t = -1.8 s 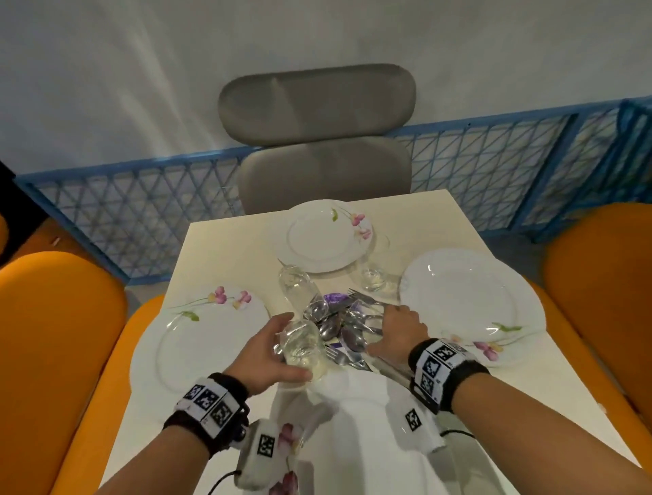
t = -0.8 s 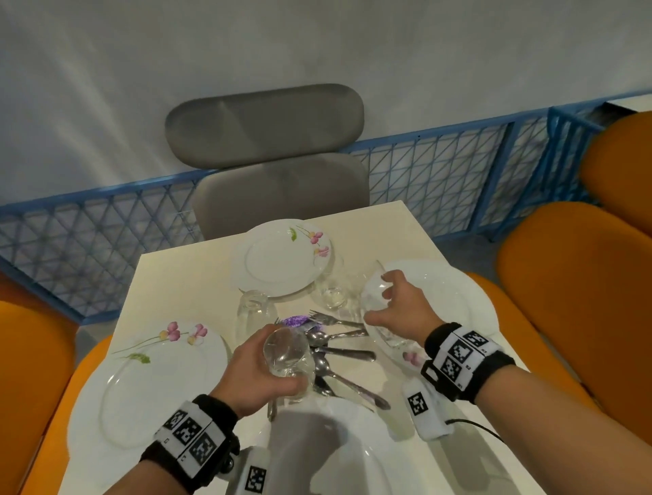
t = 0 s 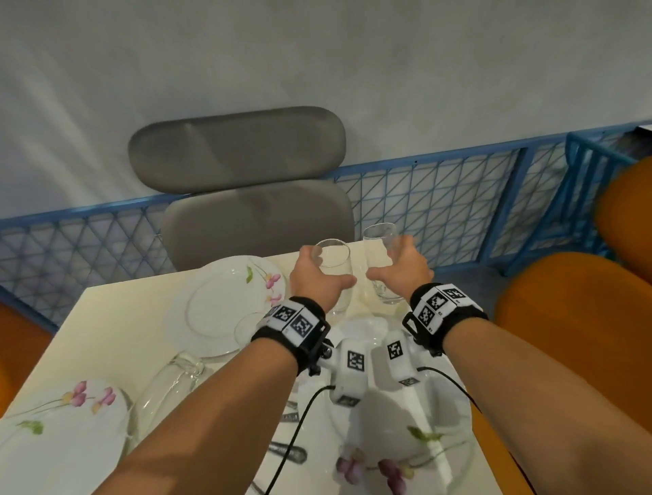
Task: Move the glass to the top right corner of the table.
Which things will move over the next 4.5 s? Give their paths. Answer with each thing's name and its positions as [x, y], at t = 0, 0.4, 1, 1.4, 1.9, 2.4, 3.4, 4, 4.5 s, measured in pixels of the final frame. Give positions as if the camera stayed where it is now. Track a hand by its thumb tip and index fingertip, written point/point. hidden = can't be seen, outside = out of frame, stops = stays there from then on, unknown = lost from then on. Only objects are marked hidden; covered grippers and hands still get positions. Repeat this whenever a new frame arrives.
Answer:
clear drinking glass: [333, 267] [321, 251] [320, 243] stops
clear drinking glass: [383, 260] [371, 252] [362, 245] [362, 244] [363, 245] [364, 239] stops
clear drinking glass: [253, 331] [253, 331] [253, 331] [253, 331] [253, 331] [253, 331] [253, 331] [262, 348] [262, 351]
left hand: [356, 277]/[324, 251] [342, 258]/[311, 242] [338, 251]/[308, 237] [338, 254]/[307, 238] [336, 256]/[309, 242] [332, 259]/[294, 232] [94, 370]/[137, 343] [131, 399]/[188, 377] [137, 408]/[194, 392]
right hand: [366, 272]/[391, 247] [357, 271]/[379, 245] [349, 260]/[372, 237] [349, 261]/[374, 235] [351, 260]/[373, 238] [355, 264]/[387, 228] [244, 367]/[287, 308] [237, 373]/[277, 322] [242, 366]/[272, 327]

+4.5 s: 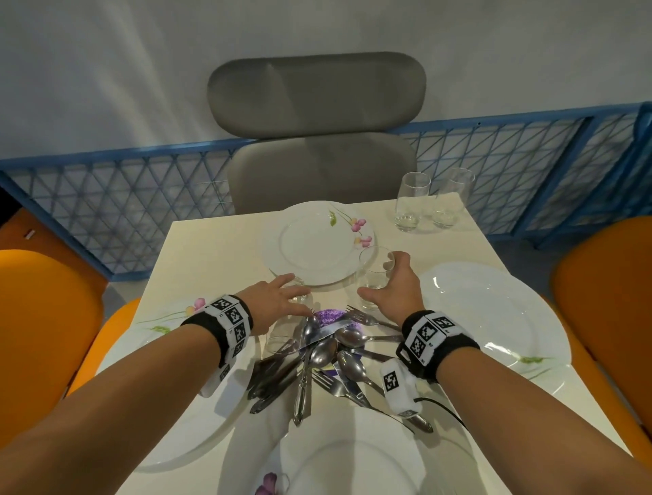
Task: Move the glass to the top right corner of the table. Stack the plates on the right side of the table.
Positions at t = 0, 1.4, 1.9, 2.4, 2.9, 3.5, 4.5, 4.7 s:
clear drinking glass: [288, 318] [420, 215] [425, 217] stops
clear drinking glass: [378, 279] [469, 215] [462, 217] stops
left hand: [266, 319]/[314, 311] [440, 225]/[410, 206] [444, 226]/[412, 210] [446, 228]/[412, 212] [445, 229]/[413, 213] [434, 236]/[394, 208] [281, 247]/[261, 242] [277, 252]/[267, 253]
right hand: [361, 290]/[386, 258] [455, 223]/[476, 203] [448, 225]/[471, 203] [451, 227]/[472, 203] [450, 227]/[473, 204] [454, 238]/[487, 218] [358, 241]/[369, 242] [360, 243]/[370, 238]

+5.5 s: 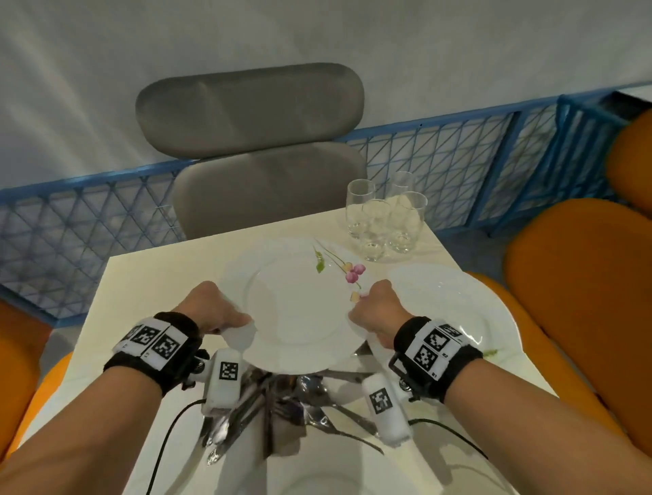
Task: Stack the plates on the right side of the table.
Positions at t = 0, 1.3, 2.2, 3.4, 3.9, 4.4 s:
white floral plate: [294, 303] [438, 330] [443, 337] [449, 347] stops
white floral plate: [321, 480] [321, 480] [321, 480] [321, 480] outside outside
left hand: [248, 322]/[232, 316] [386, 326]/[364, 312] [367, 324]/[362, 320] [311, 378]/[304, 377] outside/[251, 475] outside/[254, 486]
right hand: [359, 309]/[369, 292] [484, 359]/[511, 360] [508, 335]/[523, 331] [456, 352]/[466, 323] outside outside

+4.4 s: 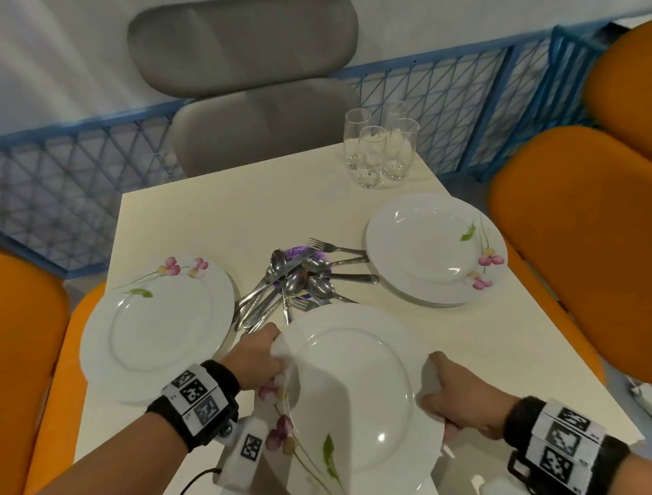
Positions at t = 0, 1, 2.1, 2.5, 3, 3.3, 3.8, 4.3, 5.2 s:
white floral plate: [351, 398] [437, 254] [435, 248] [438, 248] [435, 250] stops
white floral plate: [158, 327] [158, 327] [158, 327] [158, 327] [158, 327] [158, 327] [158, 327] [166, 328] [283, 261]
left hand: [279, 360]/[281, 347] [379, 250]/[373, 249] [386, 250]/[365, 241] [397, 259]/[375, 248] [413, 282]/[386, 277] [396, 278]/[370, 281] [151, 311]/[132, 312] [118, 348]/[76, 344] [231, 257]/[213, 217]
right hand: [423, 400]/[425, 373] [480, 244]/[493, 238] [485, 225]/[487, 223] [495, 244]/[503, 235] [482, 232]/[487, 221] [457, 219]/[467, 206] [231, 260]/[238, 254] [211, 276]/[211, 277] [347, 244]/[352, 233]

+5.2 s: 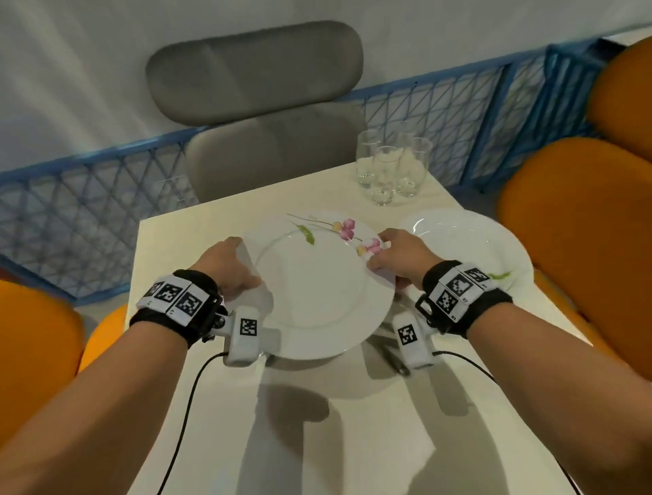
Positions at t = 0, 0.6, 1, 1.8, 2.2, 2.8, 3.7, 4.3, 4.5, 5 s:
white floral plate: [310, 283] [460, 268] [463, 267] [468, 258] [464, 259] [468, 258] [464, 257] [461, 258] stops
bunch of steel cutlery: [295, 315] [295, 315] [295, 315] [295, 315] [295, 315] [295, 315] [295, 315] [295, 315] [295, 315] [318, 307]
left hand: [257, 281]/[236, 241] [403, 248]/[390, 220] [407, 251]/[395, 233] [413, 262]/[389, 246] [414, 288]/[390, 262] [402, 264]/[387, 258] [410, 270]/[384, 253] [392, 267]/[377, 253] [332, 271]/[318, 251] [288, 324]/[273, 314]
right hand: [373, 263]/[376, 252] [515, 274]/[532, 275] [523, 275]/[534, 280] [525, 255]/[527, 258] [506, 246]/[511, 244] [511, 267]/[537, 266] [505, 274]/[526, 280] [497, 271]/[517, 274] [443, 242]/[451, 225] [358, 296]/[364, 276]

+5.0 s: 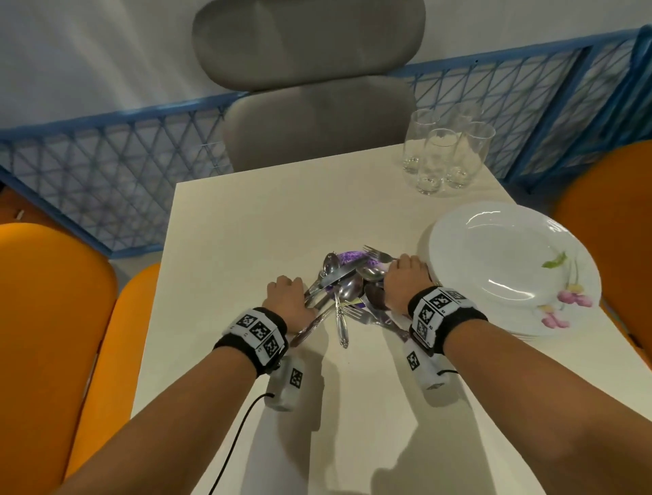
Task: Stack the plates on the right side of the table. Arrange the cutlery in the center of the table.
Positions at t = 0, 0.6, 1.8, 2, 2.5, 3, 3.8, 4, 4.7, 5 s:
bunch of steel cutlery: [344, 293] [340, 292] [324, 308] [324, 312] [330, 320] [323, 322] [332, 317] [334, 316] [329, 324] [327, 324]
steel table knife: hidden [355, 266] [338, 273] [338, 273] [342, 268] [341, 273] [339, 281] [340, 277] [335, 242] [330, 233]
left hand: [315, 308]/[300, 296] [320, 318]/[305, 299] [301, 323]/[295, 333] [296, 325]/[291, 333] [274, 321]/[279, 318] [287, 320]/[282, 319] [291, 319]/[295, 313] [291, 321]/[301, 302] [292, 316]/[295, 314] [292, 309]/[285, 311]
right hand: [392, 288]/[399, 268] [376, 314]/[371, 295] [329, 323]/[340, 302] [326, 325]/[337, 308] [348, 290]/[346, 286] [351, 263]/[341, 260] [356, 258]/[350, 259] [360, 253]/[346, 243] [332, 201]/[332, 208] [323, 188]/[323, 195]

